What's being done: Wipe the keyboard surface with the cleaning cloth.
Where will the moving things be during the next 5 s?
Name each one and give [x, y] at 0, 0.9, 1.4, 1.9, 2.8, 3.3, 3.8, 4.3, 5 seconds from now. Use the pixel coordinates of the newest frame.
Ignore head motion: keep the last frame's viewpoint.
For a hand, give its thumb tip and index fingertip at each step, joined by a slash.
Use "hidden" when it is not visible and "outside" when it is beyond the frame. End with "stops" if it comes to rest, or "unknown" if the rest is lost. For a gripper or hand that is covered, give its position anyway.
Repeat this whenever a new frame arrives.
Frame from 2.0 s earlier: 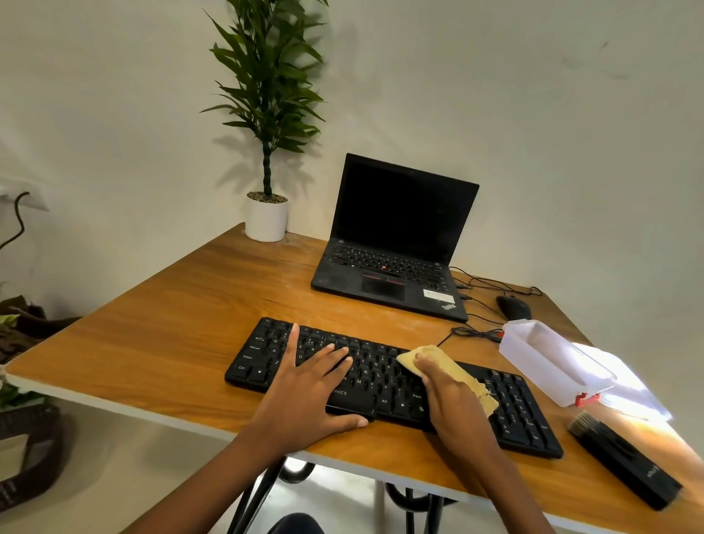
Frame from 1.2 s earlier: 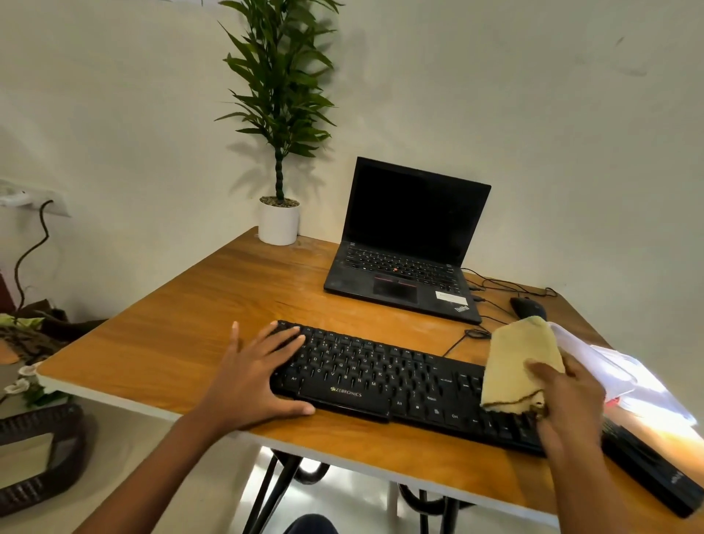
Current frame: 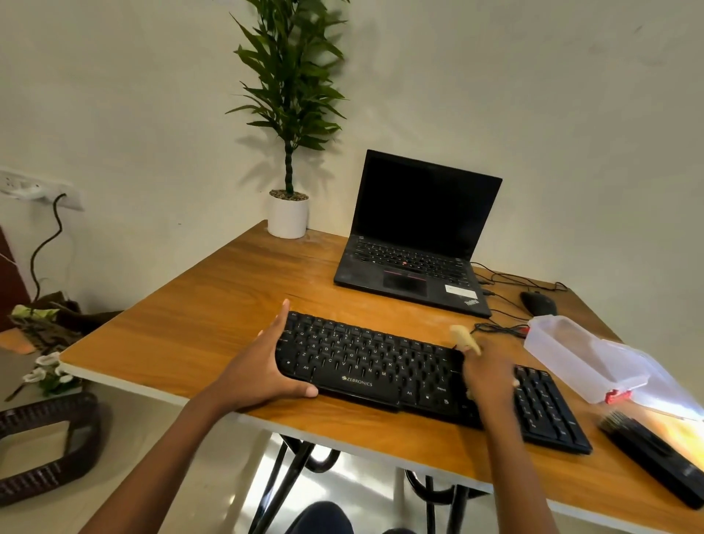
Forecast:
yellow cleaning cloth: [468, 341] [474, 347] [387, 339] [302, 340] [502, 399] [486, 360] [458, 354] [499, 361] [471, 361]
left hand: [324, 396]/[289, 296] [314, 394]/[282, 296] [305, 386]/[265, 292] [295, 371]/[248, 280] [326, 390]/[298, 301] [418, 414]/[409, 385] [414, 411]/[411, 388] [417, 411]/[414, 389] [415, 418]/[410, 400]
right hand: [471, 346]/[472, 338] [499, 333]/[499, 319] [361, 338]/[362, 321] [281, 351]/[269, 331] [526, 410]/[505, 380] [469, 358]/[461, 342] [456, 354]/[444, 343] [511, 363]/[506, 351] [464, 343]/[460, 338]

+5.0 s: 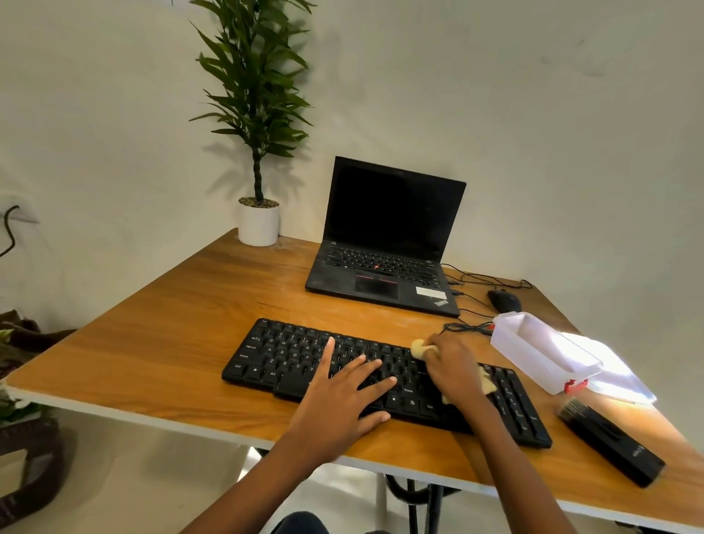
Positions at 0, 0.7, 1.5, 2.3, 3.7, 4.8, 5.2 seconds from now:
yellow cleaning cloth: [440, 359] [451, 383] [485, 417] [481, 430] [343, 332] [347, 329] [345, 290]
left hand: [385, 419]/[382, 401] [389, 411]/[384, 398] [384, 407]/[381, 388] [383, 408]/[385, 384] [277, 386]/[240, 313] [280, 382]/[234, 309] [254, 365]/[221, 305]
right hand: [432, 343]/[429, 337] [454, 389]/[438, 384] [475, 387]/[469, 374] [465, 385]/[470, 376] [333, 322]/[326, 321] [329, 318]/[322, 319] [348, 274]/[343, 268]

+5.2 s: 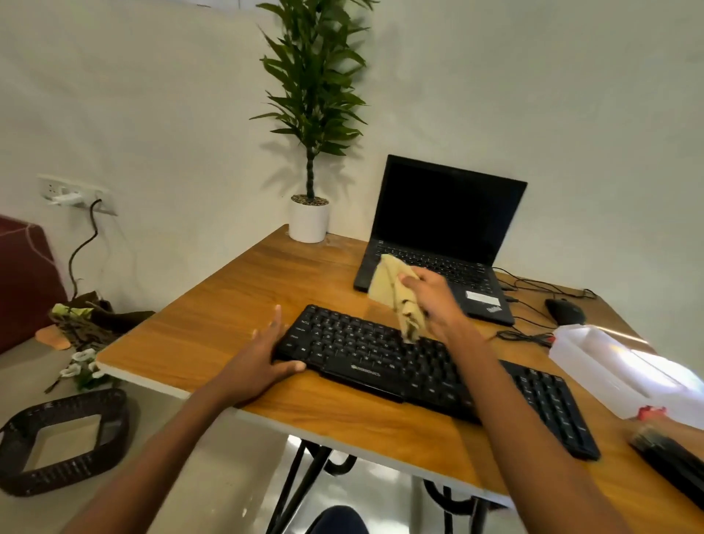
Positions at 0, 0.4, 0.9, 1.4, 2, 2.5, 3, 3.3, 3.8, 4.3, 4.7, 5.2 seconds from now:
yellow cleaning cloth: [397, 293] [597, 420] [588, 441] [491, 360] [590, 472] [581, 438] [574, 412] [583, 489] [465, 457] [550, 483] [514, 476] [507, 465]
left hand: [307, 362]/[277, 301] [463, 424]/[459, 334] [466, 409]/[468, 325] [471, 410]/[470, 316] [471, 411]/[467, 341] stops
right hand: [402, 277]/[396, 271] [610, 393]/[606, 382] [590, 403]/[587, 396] [483, 348]/[473, 341] [587, 435]/[592, 427] [590, 411]/[583, 401] [579, 390]/[578, 382] [598, 451]/[606, 437] [484, 417]/[494, 410] [566, 463]/[578, 454] [524, 460]/[535, 440] [493, 445]/[495, 432]

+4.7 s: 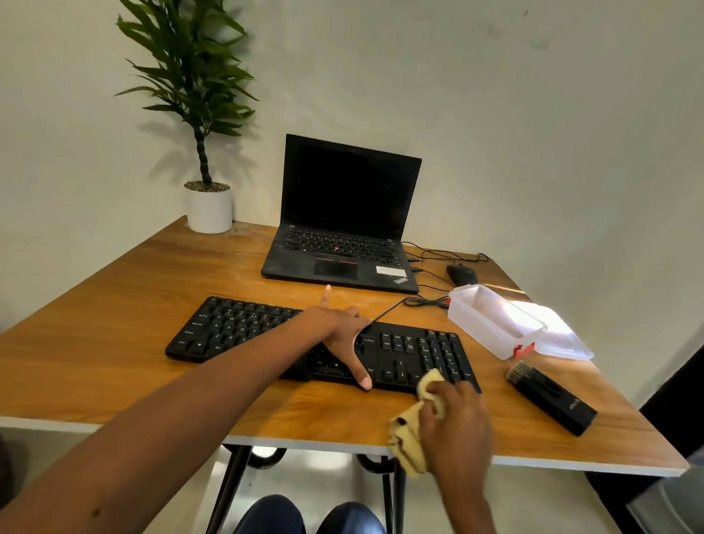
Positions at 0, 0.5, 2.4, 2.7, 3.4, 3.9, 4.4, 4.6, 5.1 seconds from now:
yellow cleaning cloth: [414, 427] [406, 419] [437, 405] [366, 388] [294, 373] [272, 390] [211, 382] [219, 388] [204, 385]
left hand: [371, 377]/[371, 312] [370, 378]/[372, 313] [291, 310]/[276, 283] [212, 302]/[216, 328] [206, 313]/[212, 297] [210, 313]/[216, 296] [205, 312]/[218, 299] stops
right hand: [422, 412]/[429, 392] [395, 404]/[393, 392] [436, 441]/[424, 406] [377, 403]/[359, 397] [273, 399]/[268, 391] [264, 405]/[260, 396] [188, 375]/[191, 373] [210, 387]/[210, 381] [184, 373]/[183, 369]

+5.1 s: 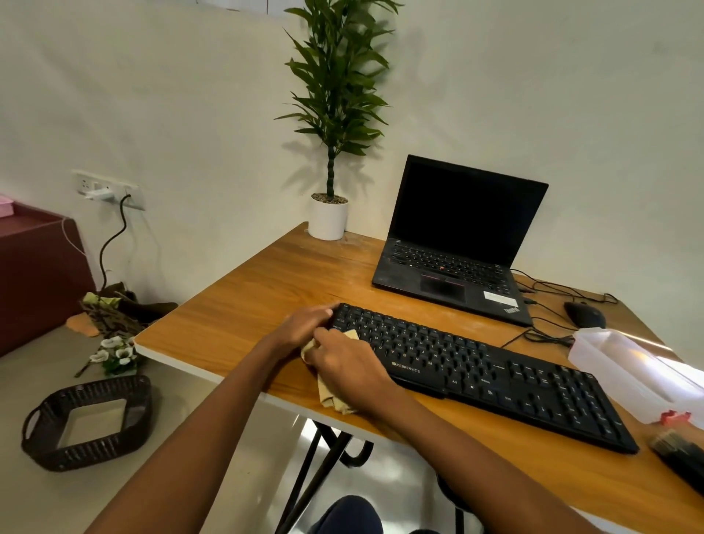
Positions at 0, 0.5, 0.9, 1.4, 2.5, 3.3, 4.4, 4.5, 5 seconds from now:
yellow cleaning cloth: [328, 377] [312, 311] [312, 332] [332, 307] [330, 310] [314, 329] [318, 363] [326, 367] [361, 376]
left hand: [331, 308]/[340, 298] [298, 295]/[291, 288] [311, 312]/[304, 305] [328, 295]/[329, 292] [321, 300]/[326, 305] [314, 316]/[316, 318] [310, 344]/[301, 339] [320, 348]/[308, 345] [358, 359]/[349, 353]
right hand: [314, 362]/[313, 358] [384, 306]/[378, 301] [427, 387]/[420, 328] [429, 389]/[418, 327] [428, 389]/[415, 326] [422, 390]/[418, 322] [422, 396]/[416, 324] [421, 396]/[416, 324] [428, 394]/[415, 325]

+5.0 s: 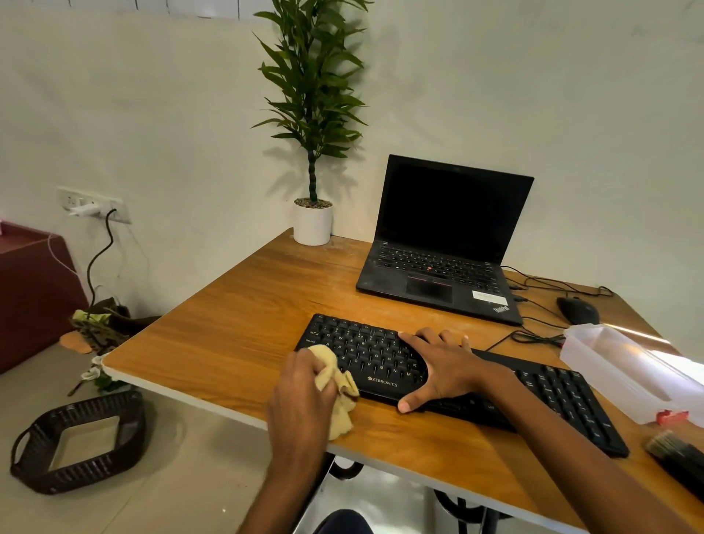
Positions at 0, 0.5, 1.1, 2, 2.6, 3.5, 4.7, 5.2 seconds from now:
yellow cleaning cloth: [336, 389] [336, 394] [359, 409] [462, 424] [378, 411] [574, 428] [625, 463] [542, 376]
left hand: [333, 370]/[322, 365] [332, 372]/[322, 367] [351, 383]/[340, 380] [411, 345]/[423, 360] [407, 342]/[396, 331] [432, 403]/[445, 332] [432, 406]/[457, 333] [433, 405]/[451, 326]
right hand: [405, 405]/[397, 331] [397, 409]/[397, 331] [406, 406]/[399, 330] [446, 400]/[454, 375] [376, 418]/[373, 399] [568, 397]/[585, 387] [625, 438]/[639, 435] [547, 350]/[548, 346]

